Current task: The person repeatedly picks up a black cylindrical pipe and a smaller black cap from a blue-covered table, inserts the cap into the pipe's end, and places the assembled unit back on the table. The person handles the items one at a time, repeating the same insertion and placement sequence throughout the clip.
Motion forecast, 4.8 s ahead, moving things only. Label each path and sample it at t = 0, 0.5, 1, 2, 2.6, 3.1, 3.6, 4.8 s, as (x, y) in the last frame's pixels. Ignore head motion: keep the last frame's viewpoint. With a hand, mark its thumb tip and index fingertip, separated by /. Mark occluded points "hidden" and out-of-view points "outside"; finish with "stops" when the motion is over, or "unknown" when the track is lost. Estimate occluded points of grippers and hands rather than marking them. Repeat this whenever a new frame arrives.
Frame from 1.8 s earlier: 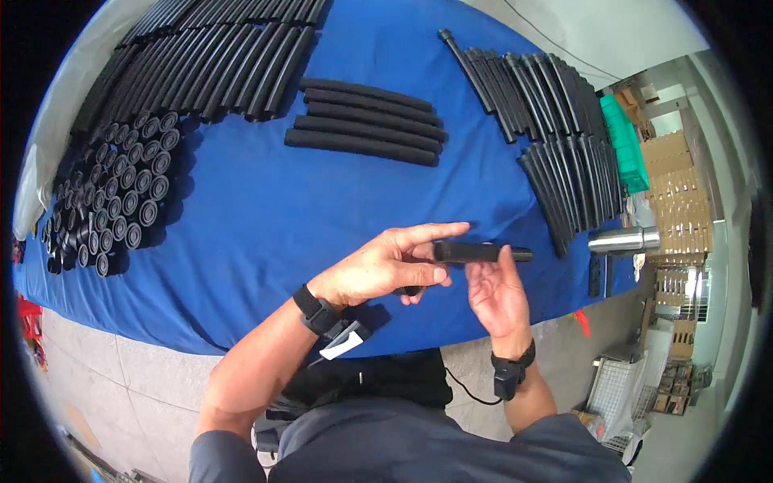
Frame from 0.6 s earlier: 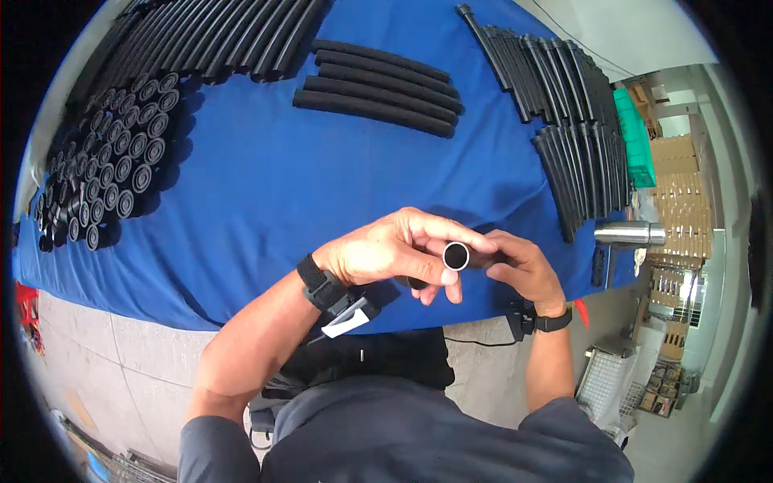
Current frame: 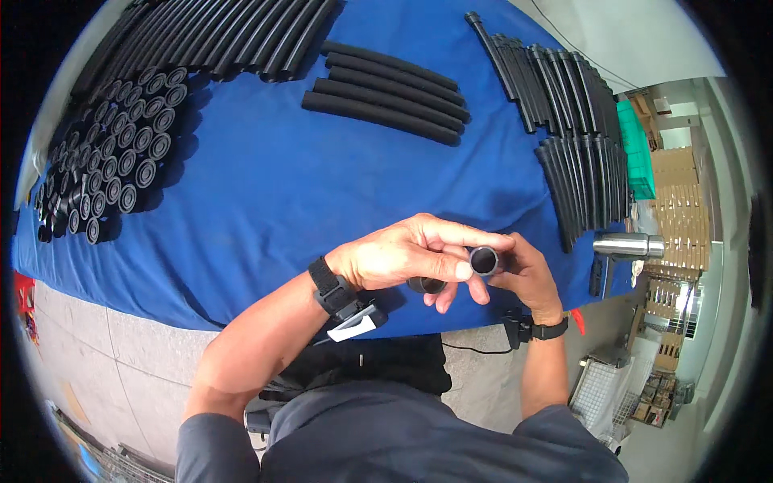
black cylindrical pipe: (490, 261) (487, 254) (482, 255) (484, 259) (487, 264) (482, 253) (482, 256) (473, 237)
black round end cap: (425, 284) (422, 279) (421, 279) (424, 284) (426, 286) (423, 276) (423, 281) (426, 211)
left hand: (471, 268)/(503, 240) (467, 259)/(498, 234) (464, 269)/(496, 240) (464, 275)/(494, 248) (463, 280)/(496, 254) (461, 264)/(491, 238) (459, 271)/(491, 244) (406, 168)/(434, 184)
right hand: (489, 279)/(485, 249) (491, 281)/(489, 253) (489, 273)/(488, 245) (498, 285)/(494, 258) (497, 274)/(498, 243) (495, 282)/(495, 253) (495, 277)/(495, 255) (480, 262)/(463, 255)

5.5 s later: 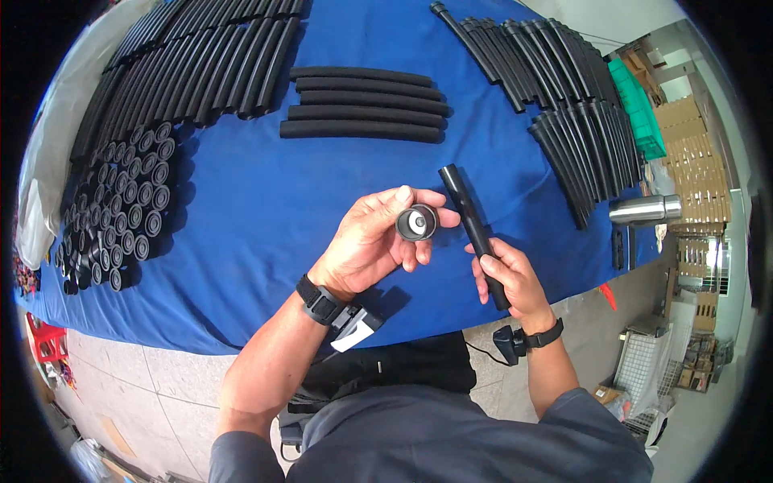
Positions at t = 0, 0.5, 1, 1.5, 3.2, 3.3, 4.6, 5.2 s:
black cylindrical pipe: (475, 231) (476, 231) (383, 256) (380, 258) (394, 245) (398, 244) (397, 274) (386, 289)
black round end cap: (417, 222) (415, 222) (339, 186) (336, 192) (336, 184) (338, 184) (334, 206) (315, 220)
left hand: (399, 184)/(438, 198) (393, 181)/(429, 201) (301, 145)/(346, 169) (305, 147)/(336, 177) (315, 142)/(343, 156) (325, 144)/(345, 157) (369, 214)/(353, 214) (343, 242)/(338, 224)
right hand: (483, 255)/(468, 251) (484, 254)/(469, 248) (423, 295)/(390, 286) (407, 295)/(385, 289) (411, 300)/(420, 252) (418, 297)/(427, 251) (445, 294)/(415, 308) (435, 300)/(402, 322)

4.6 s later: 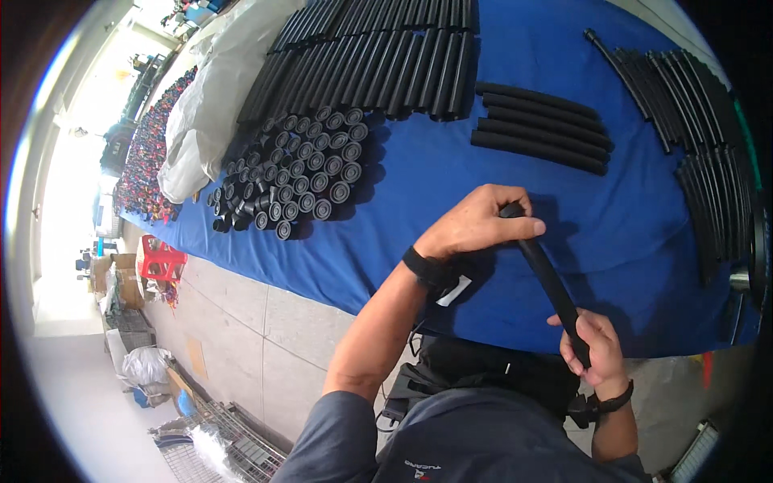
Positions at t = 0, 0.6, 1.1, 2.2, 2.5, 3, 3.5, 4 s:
black cylindrical pipe: (551, 285) (540, 295) (535, 289) (539, 295) (537, 294) (553, 266) (530, 267) (532, 260)
black round end cap: (513, 214) (497, 222) (497, 220) (501, 220) (502, 218) (494, 205) (476, 200) (475, 195)
left hand: (542, 228)/(526, 224) (518, 246)/(513, 230) (519, 242)/(513, 229) (517, 237)/(516, 224) (515, 234)/(516, 222) (510, 213)/(508, 210) (501, 193)/(499, 208) (498, 184)/(497, 201)
right hand: (583, 313)/(555, 321) (574, 316)/(541, 330) (556, 331)/(546, 325) (566, 322)/(540, 328) (568, 320)/(545, 327) (576, 322)/(592, 288) (554, 322)/(563, 310) (553, 310)/(570, 288)

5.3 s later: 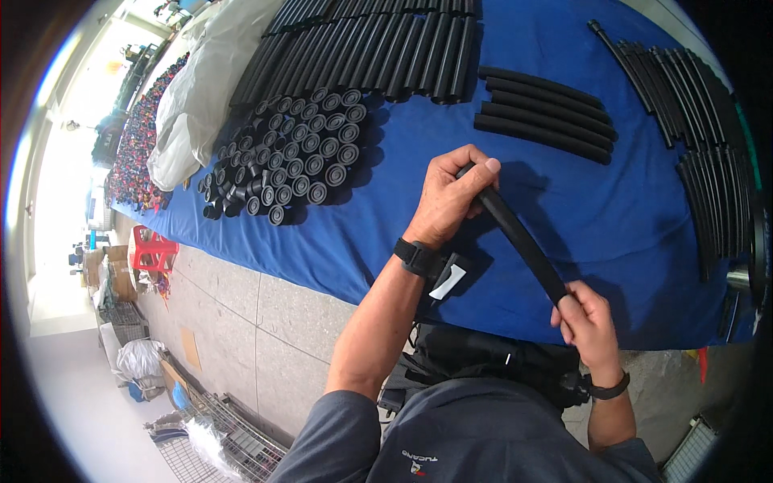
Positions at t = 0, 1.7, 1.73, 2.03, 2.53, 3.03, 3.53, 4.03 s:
black cylindrical pipe: (525, 246) (530, 247) (531, 246) (529, 244) (522, 255) (640, 126) (670, 92) (666, 88)
black round end cap: (469, 174) (470, 172) (471, 172) (468, 172) (471, 193) (606, 51) (649, 51) (645, 50)
left hand: (494, 161)/(492, 180) (494, 160)/(494, 178) (495, 159)/(495, 177) (493, 159)/(492, 177) (476, 164)/(474, 182) (443, 146)/(474, 145) (470, 158)/(480, 162) (475, 165)/(480, 164)
right hand: (555, 303)/(561, 296) (559, 308)/(565, 296) (559, 309)/(566, 296) (562, 301)/(567, 298) (545, 303)/(548, 284) (654, 186)/(666, 187) (675, 120)/(681, 124) (672, 118)/(681, 120)

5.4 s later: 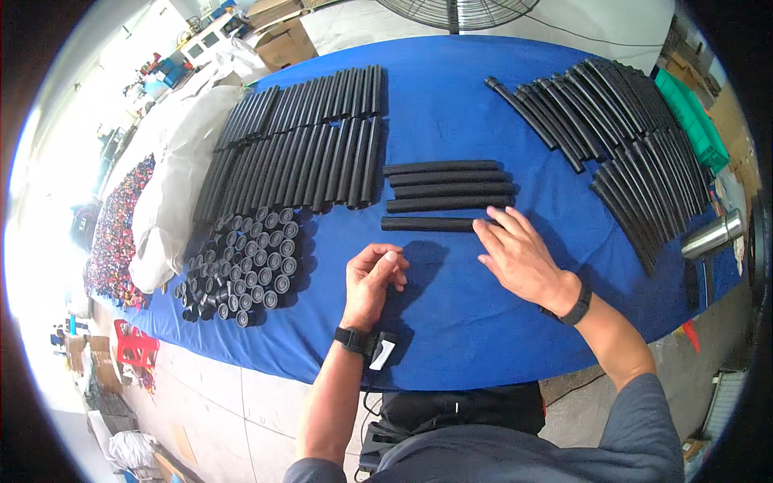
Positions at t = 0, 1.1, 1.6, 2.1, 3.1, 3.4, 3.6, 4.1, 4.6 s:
black cylindrical pipe: (437, 225) (484, 300) (480, 300) (516, 277) (518, 323) (513, 321) (516, 309) (535, 288) (513, 305)
black round end cap: (271, 299) (271, 299) (286, 292) (452, 283) (470, 314) (469, 311) (460, 306) (474, 298) (473, 305)
left hand: (390, 252)/(398, 254) (291, 288)/(267, 279) (298, 292)/(275, 282) (467, 259)/(477, 252) (492, 347)/(524, 311) (494, 344)/(524, 306) (494, 313)/(514, 298) (509, 305)/(525, 274) (506, 328)/(527, 292)
right hand: (485, 259)/(478, 224) (503, 318)/(489, 300) (498, 316)/(487, 301) (530, 314)/(525, 293) (541, 336)/(543, 314) (532, 345)/(532, 319) (533, 327)/(535, 302) (573, 285)/(560, 280) (538, 312)/(554, 289)

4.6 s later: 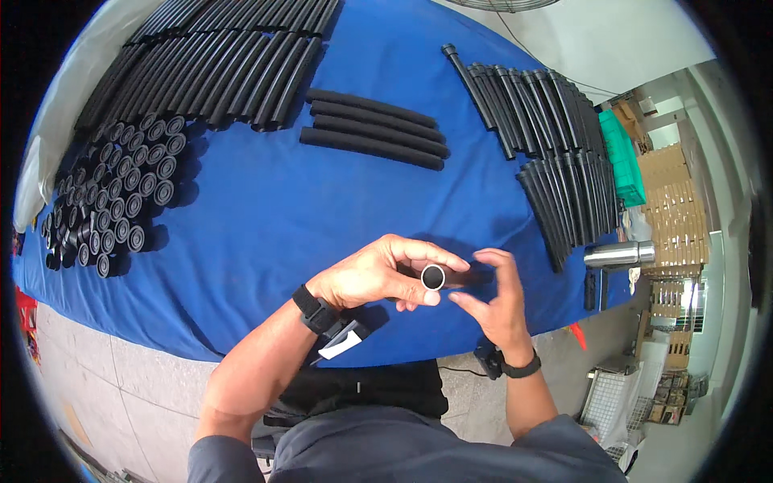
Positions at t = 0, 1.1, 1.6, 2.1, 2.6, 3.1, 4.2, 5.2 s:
black cylindrical pipe: (447, 278) (457, 299) (457, 297) (455, 292) (448, 268) (443, 274) (380, 280) (374, 267)
black round end cap: (405, 272) (405, 286) (405, 285) (400, 281) (384, 213) (388, 224) (346, 207) (343, 207)
left hand: (440, 303)/(462, 266) (435, 324)/(466, 287) (434, 323)/(466, 286) (435, 310)/(464, 276) (372, 202)/(392, 170) (372, 185)/(406, 206) (311, 162)/(354, 191) (321, 165)/(351, 200)
right hand: (457, 288)/(479, 267) (468, 320)/(464, 298) (465, 317)/(461, 287) (469, 318)/(461, 297) (458, 295)/(439, 282) (453, 295)/(436, 288) (414, 315)/(381, 302) (400, 316)/(393, 282)

